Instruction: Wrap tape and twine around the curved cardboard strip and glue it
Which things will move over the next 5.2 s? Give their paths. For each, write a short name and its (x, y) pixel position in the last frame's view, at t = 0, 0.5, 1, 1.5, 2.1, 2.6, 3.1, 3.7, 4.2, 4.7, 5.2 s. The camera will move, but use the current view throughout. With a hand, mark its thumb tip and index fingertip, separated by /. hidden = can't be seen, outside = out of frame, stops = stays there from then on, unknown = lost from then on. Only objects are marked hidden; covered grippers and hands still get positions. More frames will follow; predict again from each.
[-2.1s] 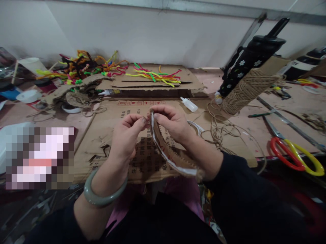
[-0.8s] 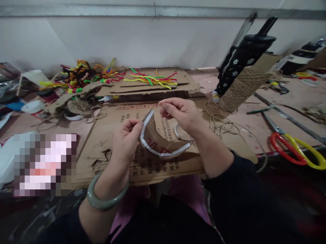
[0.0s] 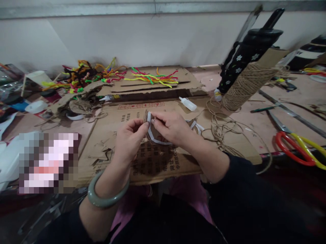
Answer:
curved cardboard strip: (159, 137) (162, 136) (167, 123) (167, 122) (167, 122) (166, 123) (166, 123) (165, 123) (166, 124) (166, 123) (168, 117)
white tape backing strip: (158, 142) (159, 139) (147, 119) (147, 120) (148, 119) (148, 121) (148, 120) (148, 120) (148, 119) (150, 123) (148, 124)
left hand: (151, 123)/(148, 125) (155, 126)/(151, 126) (151, 124)/(145, 123) (153, 125)/(147, 125) (154, 126)/(148, 126) (154, 127)/(149, 126) (154, 127)/(149, 126) (154, 127)/(148, 127) (154, 128)/(149, 127) (155, 129)/(149, 127) (153, 125)/(147, 124)

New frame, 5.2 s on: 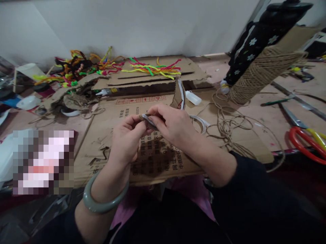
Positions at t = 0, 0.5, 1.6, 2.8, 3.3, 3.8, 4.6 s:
curved cardboard strip: (171, 112) (173, 107) (176, 105) (162, 99) (157, 106) (161, 128) (156, 157)
white tape backing strip: (148, 120) (147, 117) (148, 116) (153, 112) (187, 98) (304, 50) outside
left hand: (153, 121)/(147, 120) (156, 120)/(150, 120) (152, 121)/(151, 119) (137, 113)/(134, 115) (136, 114)/(133, 114) (139, 117)/(139, 113) (157, 122)/(151, 120)
right hand: (151, 115)/(147, 117) (151, 116)/(150, 122) (153, 118)/(154, 121) (157, 112)/(159, 114) (227, 66)/(230, 72) outside (161, 116)/(158, 120)

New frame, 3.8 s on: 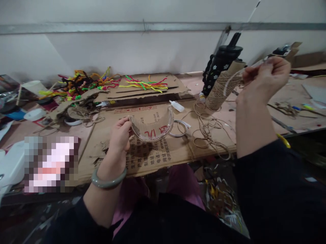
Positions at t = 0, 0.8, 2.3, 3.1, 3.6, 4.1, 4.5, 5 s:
curved cardboard strip: (153, 130) (150, 152) (144, 148) (147, 144) (146, 135) (152, 132) (156, 129) (145, 123)
white tape backing strip: (234, 77) (228, 125) stops
thin white tape roll: (177, 128) (177, 128) (176, 129) (153, 126) stops
length of jute twine: (210, 134) (210, 134) (210, 134) (201, 133) (185, 129) (184, 126) (189, 123) hidden
left hand: (135, 122)/(135, 119) (149, 125)/(145, 124) (144, 120)/(139, 124) (139, 120)/(135, 122) (128, 117)/(122, 117) (134, 118)/(131, 117) (137, 118)/(136, 120) (128, 117)/(124, 119)
right hand: (262, 62)/(262, 65) (152, 120)/(150, 124) (181, 122)/(180, 122) (182, 116)/(177, 116) (172, 109)/(172, 113) (165, 112)/(165, 116) (172, 104)/(171, 106) (142, 107)/(139, 111)

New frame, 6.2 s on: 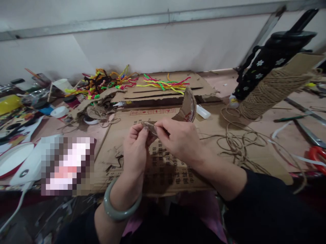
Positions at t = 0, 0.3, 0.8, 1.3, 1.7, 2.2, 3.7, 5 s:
curved cardboard strip: (179, 117) (181, 117) (182, 119) (180, 119) (178, 118) (173, 118) (171, 115) (175, 116)
left hand: (149, 126)/(144, 128) (152, 127)/(145, 129) (153, 125)/(145, 129) (151, 127)/(144, 128) (148, 126)/(145, 130) (144, 124)/(140, 130) (145, 126)/(138, 126) (157, 129)/(155, 127)
right hand: (157, 126)/(157, 130) (157, 127)/(158, 131) (156, 130)/(152, 129) (155, 135)/(152, 130) (156, 139)/(150, 131) (157, 138)/(150, 132) (164, 132)/(160, 132) (161, 137)/(160, 137)

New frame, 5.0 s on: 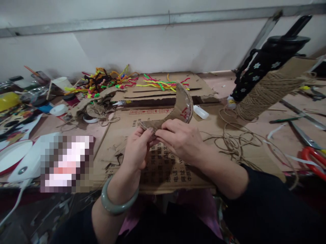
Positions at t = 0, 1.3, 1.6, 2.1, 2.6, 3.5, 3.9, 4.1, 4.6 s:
curved cardboard strip: (174, 115) (168, 118) (168, 119) (165, 121) (165, 123) (165, 127) (166, 129) (165, 129) (166, 126)
length of jute twine: (233, 142) (240, 143) (241, 144) (241, 143) (241, 143) (241, 145) stops
left hand: (156, 128)/(154, 126) (155, 127)/(154, 127) (156, 128)/(154, 127) (153, 126)/(152, 129) (160, 129)/(160, 128) (161, 131)/(162, 130) (161, 132)/(161, 131) (160, 131)/(160, 128) (164, 132)/(166, 134)
right hand: (160, 135)/(159, 135) (161, 136)/(160, 135) (164, 135)/(161, 135) (162, 138)/(161, 137) (162, 140)/(160, 138) (166, 137)/(163, 139) (167, 139)/(164, 142) (165, 145)/(163, 142) (167, 139)/(163, 138)

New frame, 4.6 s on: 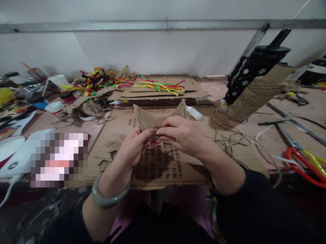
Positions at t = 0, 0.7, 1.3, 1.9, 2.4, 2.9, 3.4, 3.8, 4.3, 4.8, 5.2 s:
curved cardboard strip: (159, 123) (160, 124) (160, 124) (159, 124) (158, 124) (158, 124) (156, 125) (155, 123) (158, 120) (164, 140) (168, 147)
length of jute twine: (228, 142) (228, 142) (228, 142) (228, 142) (228, 142) (229, 142) (230, 141) (231, 140) (239, 146) (242, 162) (251, 162)
left hand: (157, 129)/(159, 131) (156, 129)/(158, 132) (158, 131)/(158, 131) (160, 133)/(157, 130) (155, 132)/(153, 128) (155, 132)/(152, 129) (151, 131)/(147, 127) (148, 129)/(143, 126) (159, 128)/(157, 130) (161, 146)/(160, 147) (164, 152)/(159, 156)
right hand: (160, 136)/(157, 135) (162, 134)/(159, 138) (162, 134)/(160, 139) (161, 135)/(159, 138) (162, 133)/(160, 135) (163, 133)/(162, 136) (171, 118)/(175, 124) (168, 116)/(174, 121) (170, 116)/(174, 121) (179, 158)/(179, 158) (192, 160)/(188, 156)

